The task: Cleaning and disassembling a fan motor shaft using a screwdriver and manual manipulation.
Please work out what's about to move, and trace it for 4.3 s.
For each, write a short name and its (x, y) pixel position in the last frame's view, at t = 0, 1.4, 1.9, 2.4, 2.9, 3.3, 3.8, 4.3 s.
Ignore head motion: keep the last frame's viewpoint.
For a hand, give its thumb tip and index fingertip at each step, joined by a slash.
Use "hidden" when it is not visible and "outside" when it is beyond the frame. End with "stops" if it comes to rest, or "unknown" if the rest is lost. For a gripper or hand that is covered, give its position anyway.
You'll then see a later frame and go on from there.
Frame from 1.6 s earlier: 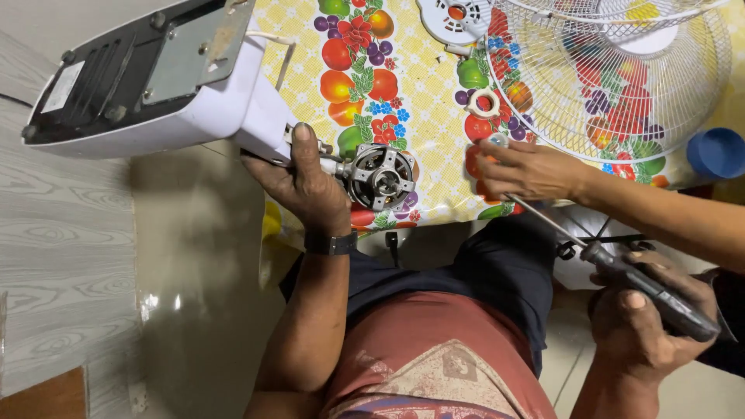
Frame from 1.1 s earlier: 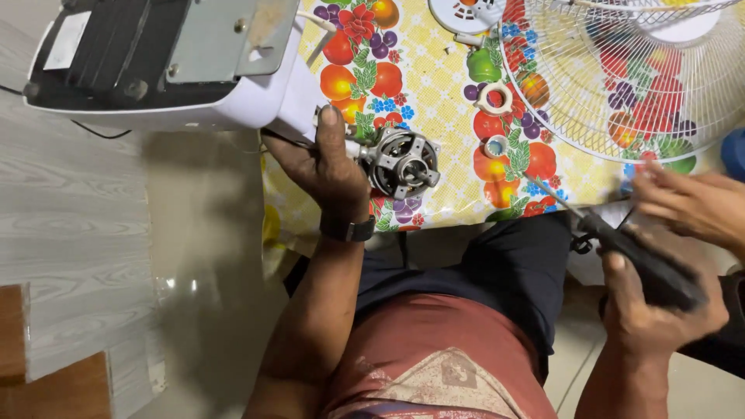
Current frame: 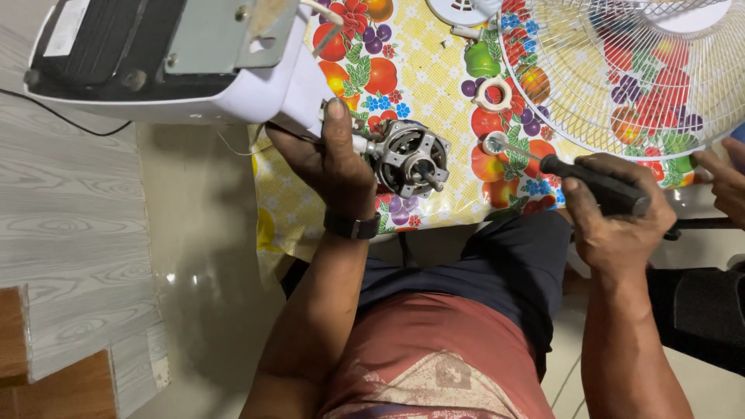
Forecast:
white fan body with exposed motor: (239, 81) (263, 74) (272, 71) (290, 47) (330, 20) (324, 23) (316, 28) (303, 43)
black-handled screwdriver: (573, 176) (569, 198) (552, 149) (567, 158) (631, 187) (622, 206) (581, 248) (688, 222)
left hand: (331, 109)/(286, 94) (363, 106)/(313, 84) (369, 99)/(323, 83) (391, 93)/(329, 67) (425, 77)/(363, 44) (426, 76)/(367, 41) (417, 81)/(357, 46) (408, 85)/(355, 53)
right hand: (571, 178)/(591, 165) (568, 204)/(597, 178) (516, 148)/(549, 128) (529, 159)/(571, 140) (608, 181)/(642, 161) (616, 207)/(646, 184) (555, 256)/(594, 235) (682, 254)/(696, 232)

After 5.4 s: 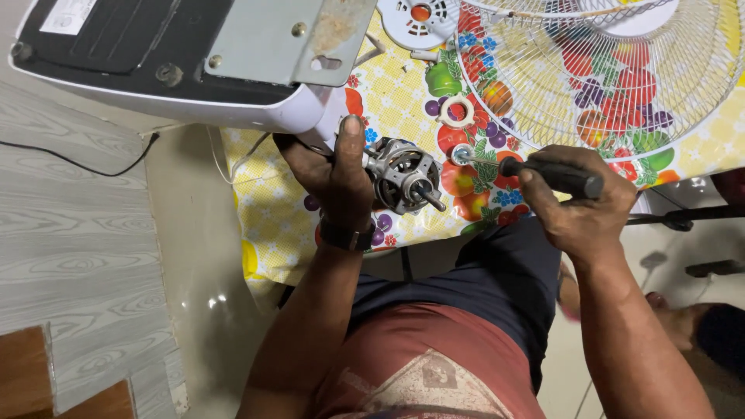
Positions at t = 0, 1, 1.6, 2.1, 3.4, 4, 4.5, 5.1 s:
white fan body with exposed motor: (247, 95) (251, 85) (251, 86) (255, 80) (264, 72) (267, 69) (269, 61) (272, 65)
black-handled screwdriver: (533, 172) (510, 269) (485, 278) (587, 205) (615, 183) (519, 153) (468, 180) (510, 177)
right hand: (530, 166)/(544, 157) (499, 285)/(520, 260) (461, 291)/(481, 271) (588, 203)/(609, 192) (649, 176)/(650, 154) (497, 144)/(519, 131) (425, 179)/(457, 173) (481, 185)/(509, 169)

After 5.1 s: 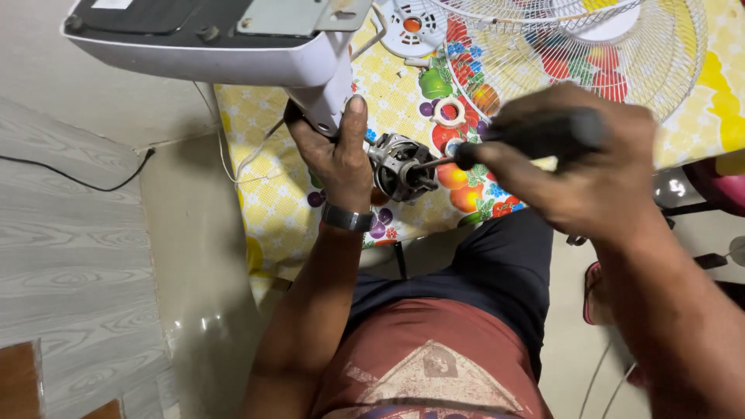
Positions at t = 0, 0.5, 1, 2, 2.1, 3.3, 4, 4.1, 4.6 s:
white fan body with exposed motor: (283, 61) (276, 68) (276, 64) (324, 54) (326, 52) (332, 46) (331, 48) (333, 48) (326, 51)
black-handled screwdriver: (503, 144) (529, 180) (626, 177) (530, 149) (527, 149) (509, 166) (508, 178) (552, 174) (555, 137)
left hand: (357, 104)/(310, 85) (357, 105)/(311, 87) (354, 103)/(312, 86) (361, 107)/(324, 76) (363, 106)/(326, 74) stops
right hand: (477, 154)/(502, 138) (510, 176)/(534, 155) (649, 178)/(633, 174) (525, 139)/(535, 138) (526, 138)/(535, 137) (493, 165)/(507, 141) (499, 180)/(514, 154) (562, 173)/(573, 145) (563, 123)/(571, 121)

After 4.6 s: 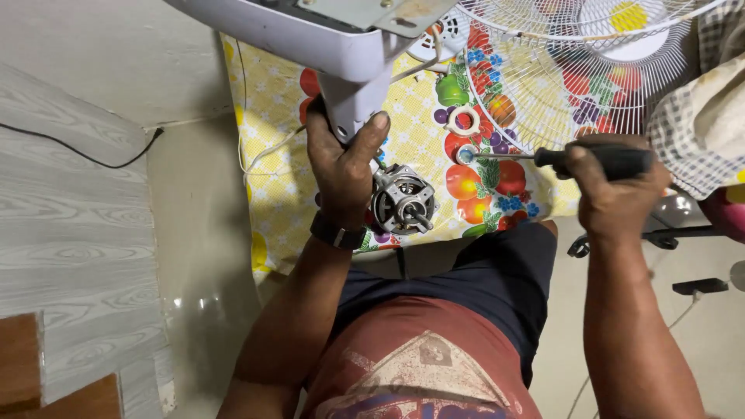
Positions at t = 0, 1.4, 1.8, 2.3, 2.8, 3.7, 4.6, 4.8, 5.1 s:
white fan body with exposed motor: (345, 61) (336, 70) (326, 65) (327, 63) (332, 60) (329, 67) (380, 58) (369, 56) (356, 58)
black-handled screwdriver: (567, 159) (538, 170) (539, 167) (538, 166) (559, 165) (518, 198) (524, 216) (633, 191) (601, 184)
left hand: (379, 120)/(346, 87) (372, 126)/(339, 94) (364, 122)/(332, 93) (364, 120)/(333, 93) (368, 118)/(335, 89) (368, 126)/(336, 101) (403, 122)/(374, 94) (392, 119)/(361, 82) (380, 118)/(348, 77)
right hand: (576, 146)/(584, 145) (544, 158)/(551, 158) (541, 156)/(549, 156) (540, 156)/(547, 157) (574, 157)/(578, 151) (498, 202)/(508, 176) (507, 232)/(520, 202) (639, 211)/(633, 167) (625, 185)/(640, 165)

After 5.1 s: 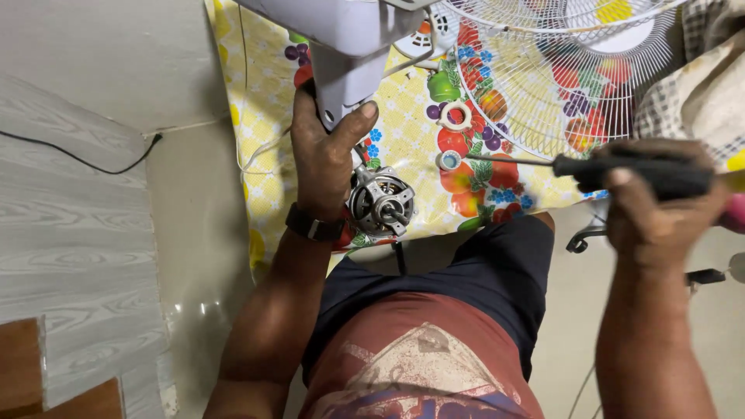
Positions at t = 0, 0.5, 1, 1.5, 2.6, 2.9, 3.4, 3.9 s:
white fan body with exposed motor: (347, 50) (362, 60) (358, 59) (352, 57) (365, 55) (363, 56) (367, 59) (377, 61)
black-handled screwdriver: (591, 170) (575, 174) (559, 174) (526, 172) (573, 187) (520, 189) (476, 196) (472, 185)
left hand: (371, 108)/(340, 70) (376, 113)/(350, 78) (370, 112)/(346, 76) (367, 111)/(341, 79) (379, 109)/(354, 79) (379, 112)/(354, 83) (383, 117)/(356, 87) (391, 117)/(363, 86)
right hand: (614, 170)/(628, 150) (589, 183)/(602, 166) (586, 180)/(586, 170) (534, 171)/(544, 162) (607, 192)/(604, 161) (531, 192)/(531, 159) (463, 206)/(469, 182) (453, 191)/(466, 178)

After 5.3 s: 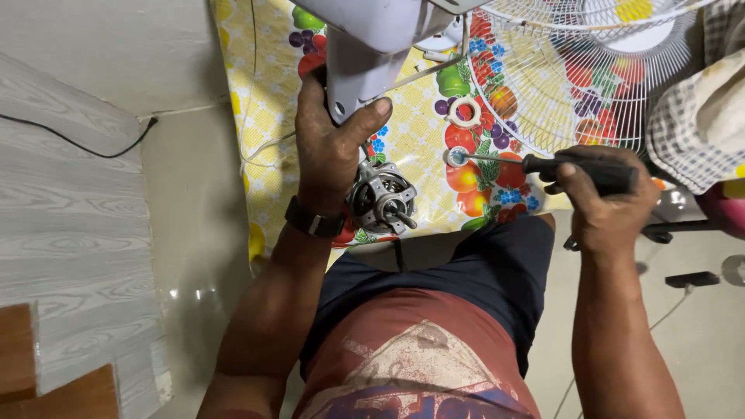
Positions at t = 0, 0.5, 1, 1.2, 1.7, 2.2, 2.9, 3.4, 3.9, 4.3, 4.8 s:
white fan body with exposed motor: (368, 49) (356, 50) (356, 51) (359, 49) (369, 50) (371, 52) (374, 53) (351, 45) (295, 70) (281, 71) (286, 79)
black-handled screwdriver: (552, 169) (539, 171) (542, 169) (548, 170) (568, 192) (507, 201) (506, 212) (629, 143) (536, 137) (495, 124) (491, 124)
left hand: (383, 104)/(353, 65) (375, 105)/(346, 65) (377, 105)/(347, 64) (380, 103)/(348, 63) (386, 105)/(353, 74) (387, 109)/(353, 74) (391, 109)/(357, 79) (377, 110)/(344, 76) (356, 131)/(315, 99) (344, 129)/(303, 99) (349, 134)/(305, 105)
right hand: (565, 164)/(576, 159) (555, 165)/(561, 161) (557, 165)/(562, 161) (569, 167)/(575, 161) (604, 189)/(606, 163) (506, 202)/(519, 175) (493, 214)/(509, 190) (687, 152)/(662, 143) (567, 136)/(570, 152) (511, 133)/(537, 139) (485, 165)/(501, 155)

